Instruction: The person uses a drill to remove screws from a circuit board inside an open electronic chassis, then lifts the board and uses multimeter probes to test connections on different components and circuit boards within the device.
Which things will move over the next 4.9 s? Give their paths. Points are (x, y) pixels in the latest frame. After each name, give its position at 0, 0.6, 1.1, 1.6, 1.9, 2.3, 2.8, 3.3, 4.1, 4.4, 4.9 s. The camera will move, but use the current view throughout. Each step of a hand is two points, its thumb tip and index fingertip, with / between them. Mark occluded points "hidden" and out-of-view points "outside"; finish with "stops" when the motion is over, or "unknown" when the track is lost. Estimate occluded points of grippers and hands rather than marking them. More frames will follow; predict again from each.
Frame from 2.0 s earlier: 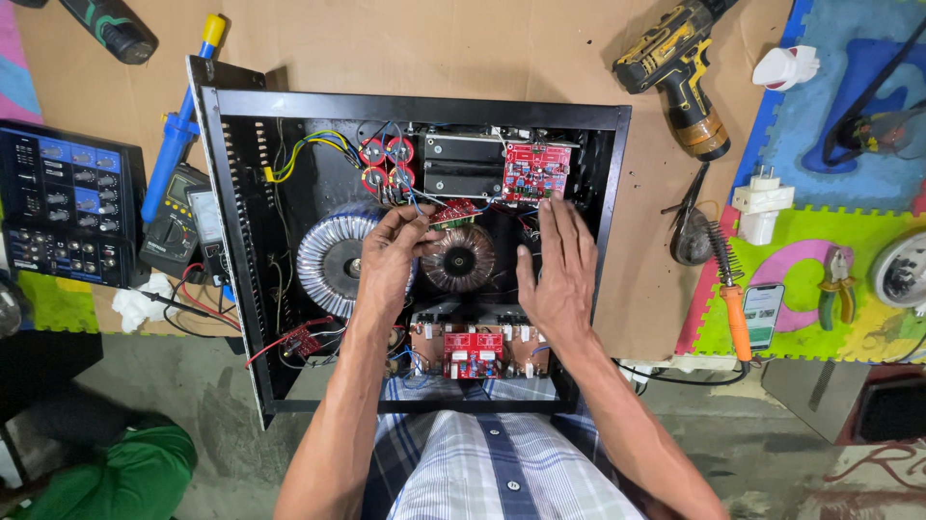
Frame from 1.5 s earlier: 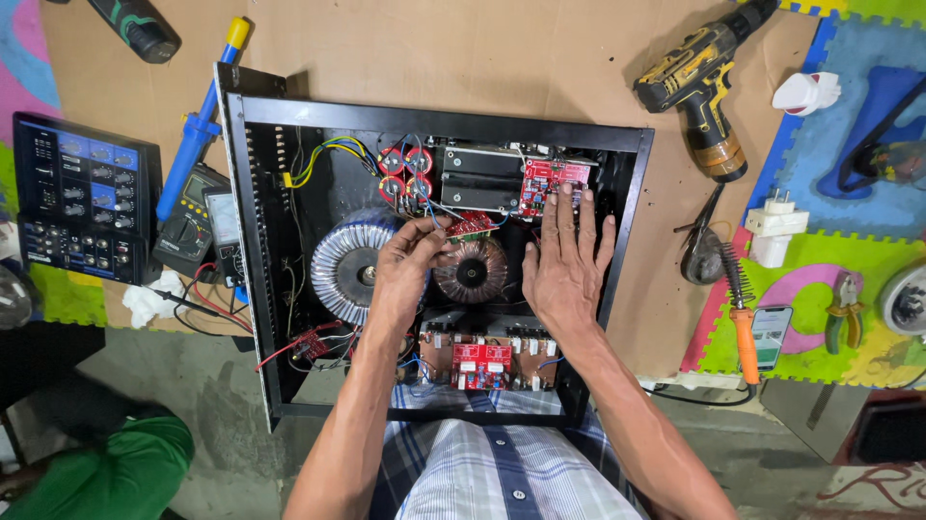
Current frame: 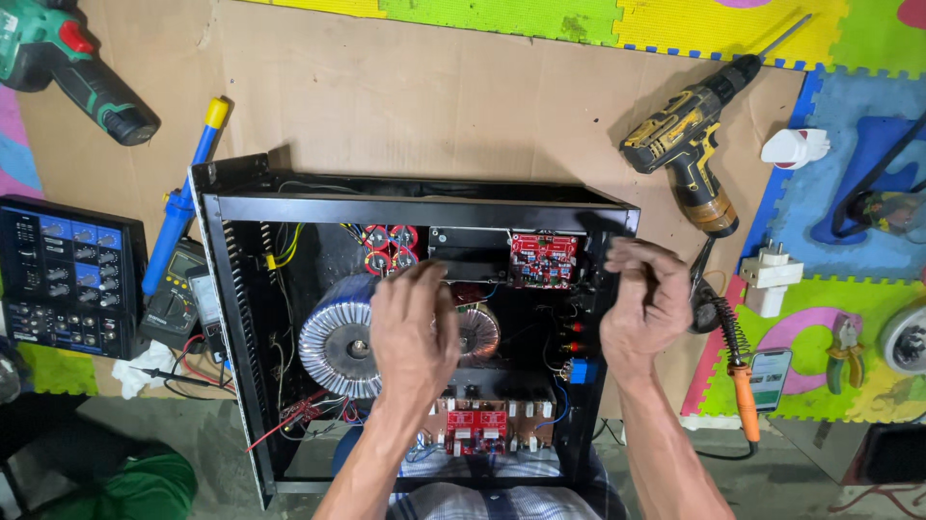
left hand: (441, 293)/(444, 267) (492, 275)/(500, 210) (489, 269)/(500, 221) (525, 253)/(527, 224) (513, 274)/(536, 233) (484, 454)/(497, 427) (468, 463)/(467, 441) (475, 455)/(481, 424) (469, 440)/(475, 414) (464, 441)/(469, 416) (460, 437)/(465, 414)
right hand: (632, 257)/(625, 253) (622, 288)/(633, 268) (620, 285)/(632, 268) (623, 284)/(634, 269) (657, 180)/(641, 171) (587, 190)/(573, 203) (591, 194)/(572, 204) (607, 186)/(562, 192) (582, 202)/(561, 209) (581, 197)/(576, 219) (581, 196)/(587, 220)

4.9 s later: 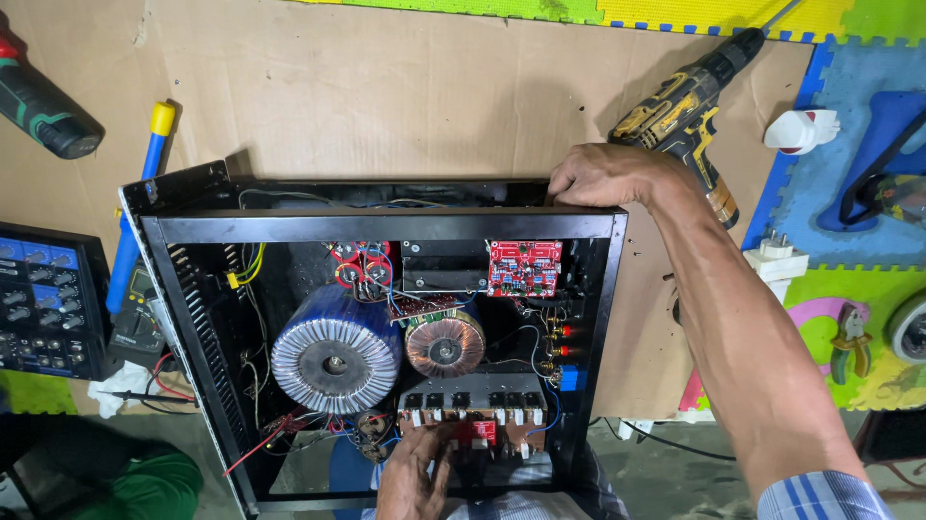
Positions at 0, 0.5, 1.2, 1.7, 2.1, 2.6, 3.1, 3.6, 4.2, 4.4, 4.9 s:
analog multimeter: hidden (179, 339) (179, 339) (179, 339) (179, 339) (179, 339) (194, 321) outside outside outside outside
red test probe: hidden hidden hidden hidden hidden hidden hidden hidden outside outside (617, 475)
black test probe: hidden hidden hidden hidden hidden hidden hidden hidden outside outside (622, 468)
left hand: (447, 450)/(451, 424) (440, 456)/(446, 435) (379, 513)/(379, 479) (382, 502)/(387, 481) (388, 495)/(392, 477) (219, 473)/(224, 456) (198, 328)/(170, 321) outside unknown
right hand: (566, 194)/(574, 220) (554, 194)/(550, 201) (592, 443)/(603, 420) (585, 457)/(592, 435) (588, 437)/(594, 424) (576, 433)/(588, 416) (554, 497)/(570, 483) outside outside outside (641, 459)/(634, 466)

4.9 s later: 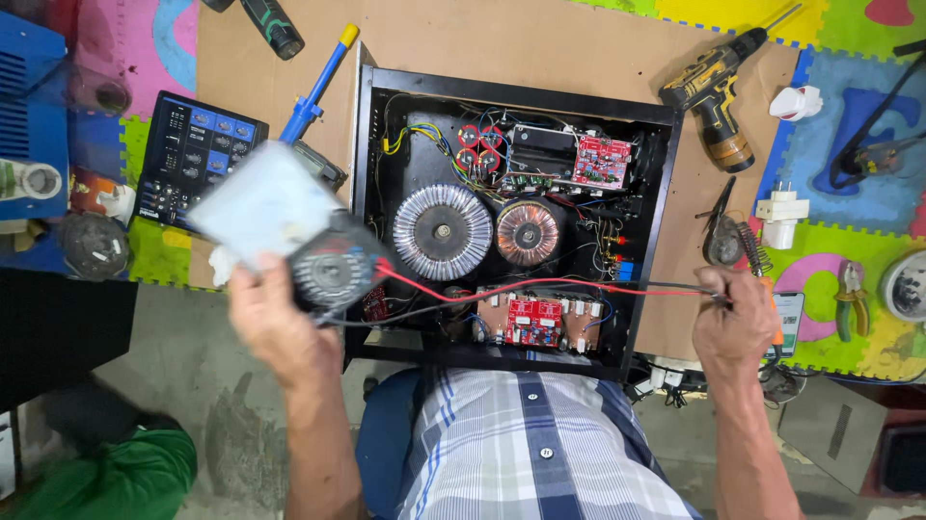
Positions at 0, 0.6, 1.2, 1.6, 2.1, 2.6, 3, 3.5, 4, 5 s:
analog multimeter: (289, 231) (439, 234) (432, 226) stops
red test probe: (687, 293) (679, 282) (519, 301) (471, 261) (491, 192) (502, 188) (496, 188) (483, 170) (482, 158) (488, 156)
black test probe: (692, 286) (682, 287) (537, 282) (563, 235) (568, 181) (569, 195) (582, 181) (563, 178) (566, 181) (576, 170)
left hand: (273, 242)/(268, 239) (420, 238)/(406, 230) (498, 273)/(502, 219) (470, 228)/(481, 213) (504, 176)/(496, 158) (512, 175)/(511, 160) (507, 175)/(502, 162) (493, 155)/(489, 146) stops
right hand: (708, 273)/(702, 282) (690, 253)/(654, 255) (529, 292)/(507, 281) (554, 232)/(551, 185) (548, 167)/(547, 147) (551, 182)/(548, 167) (569, 180)/(572, 166) (548, 177)/(550, 162) (552, 178)/(554, 163) (549, 168)/(546, 164)

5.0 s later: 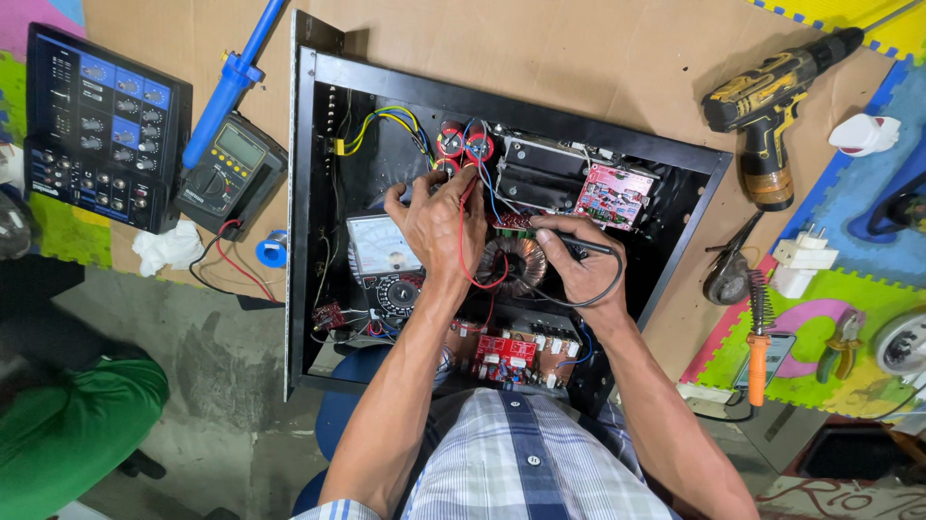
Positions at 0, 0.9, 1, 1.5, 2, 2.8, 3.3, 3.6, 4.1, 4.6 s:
red test probe: (469, 188) (468, 190) (467, 191) (469, 189) (470, 190) (466, 191) (457, 179) (461, 177) (497, 201) (499, 203)
black test probe: (573, 241) (564, 235) (563, 235) (565, 228) (552, 215) (552, 213) (552, 213) (554, 214) (545, 217) (548, 220)
left hand: (473, 182)/(472, 175) (474, 183)/(473, 173) (474, 183)/(473, 173) (473, 180)/(472, 172) (474, 183)/(472, 173) (473, 182)/(472, 171) (475, 180)/(473, 167) (476, 180)/(476, 167) (480, 199)/(479, 177) (485, 205)/(477, 176)
right hand: (540, 233)/(538, 224) (531, 229)/(528, 222) (532, 229)/(529, 221) (549, 223)/(551, 204) (524, 206)/(526, 194) (525, 204)/(525, 193) (525, 204)/(525, 193) (525, 206)/(525, 195) (521, 213)/(522, 196) (520, 214)/(522, 200)

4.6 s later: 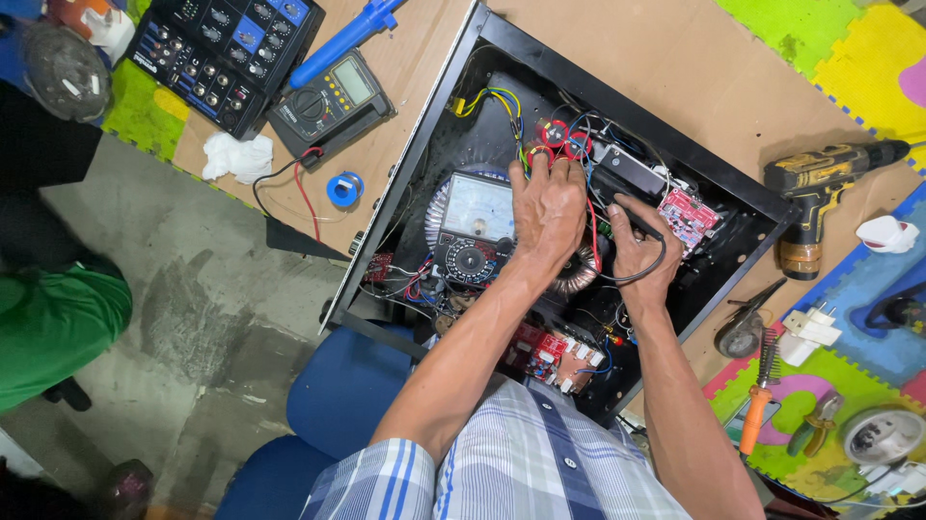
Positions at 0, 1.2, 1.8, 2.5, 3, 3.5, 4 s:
red test probe: (586, 196) (576, 173) (552, 140) stops
left hand: (571, 196)/(575, 166) (571, 180)/(576, 165) (559, 155)/(564, 147) (562, 161)/(565, 152) (564, 161)/(569, 155) (564, 161)/(560, 160) (566, 159)/(570, 152)

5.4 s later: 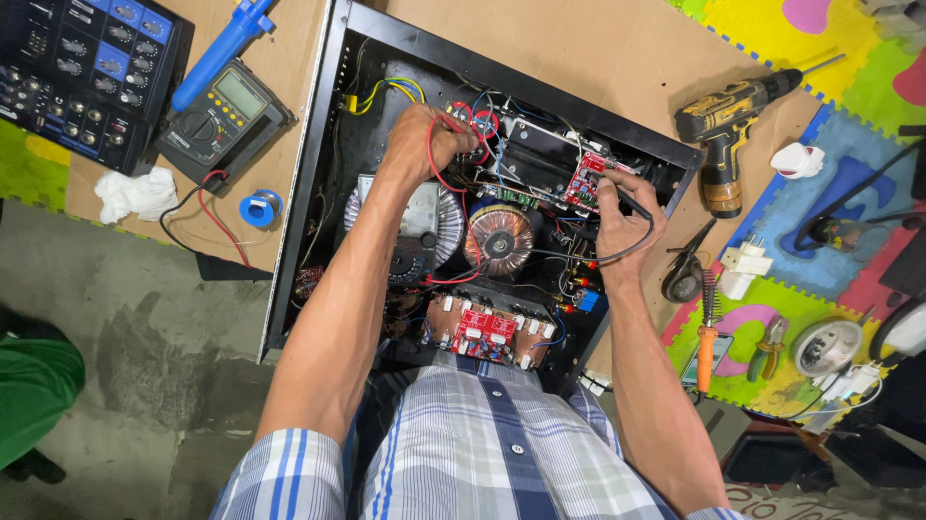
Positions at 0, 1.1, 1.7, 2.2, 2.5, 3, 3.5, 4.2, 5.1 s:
red test probe: (453, 124) (451, 124) (449, 124) (447, 123) (447, 123) (446, 123) (446, 122) (446, 124) (489, 242)
black test probe: (627, 199) (660, 217) (660, 224) (659, 224) (659, 224) (660, 223) (659, 226) (658, 230) (590, 277)
left hand: (472, 145)/(474, 133) (476, 143)/(477, 133) (476, 144)/(477, 132) (476, 144)/(477, 133) (477, 143)/(476, 133) (476, 143)/(476, 132) (476, 144)/(476, 132) (476, 144)/(475, 133) (512, 228)/(517, 214)
right hand: (606, 181)/(608, 174) (646, 197)/(650, 191) (646, 207)/(652, 198) (645, 207)/(650, 201) (645, 208)/(650, 201) (646, 207)/(650, 201) (647, 208)/(650, 202) (647, 209)/(651, 202) (572, 262)/(569, 251)

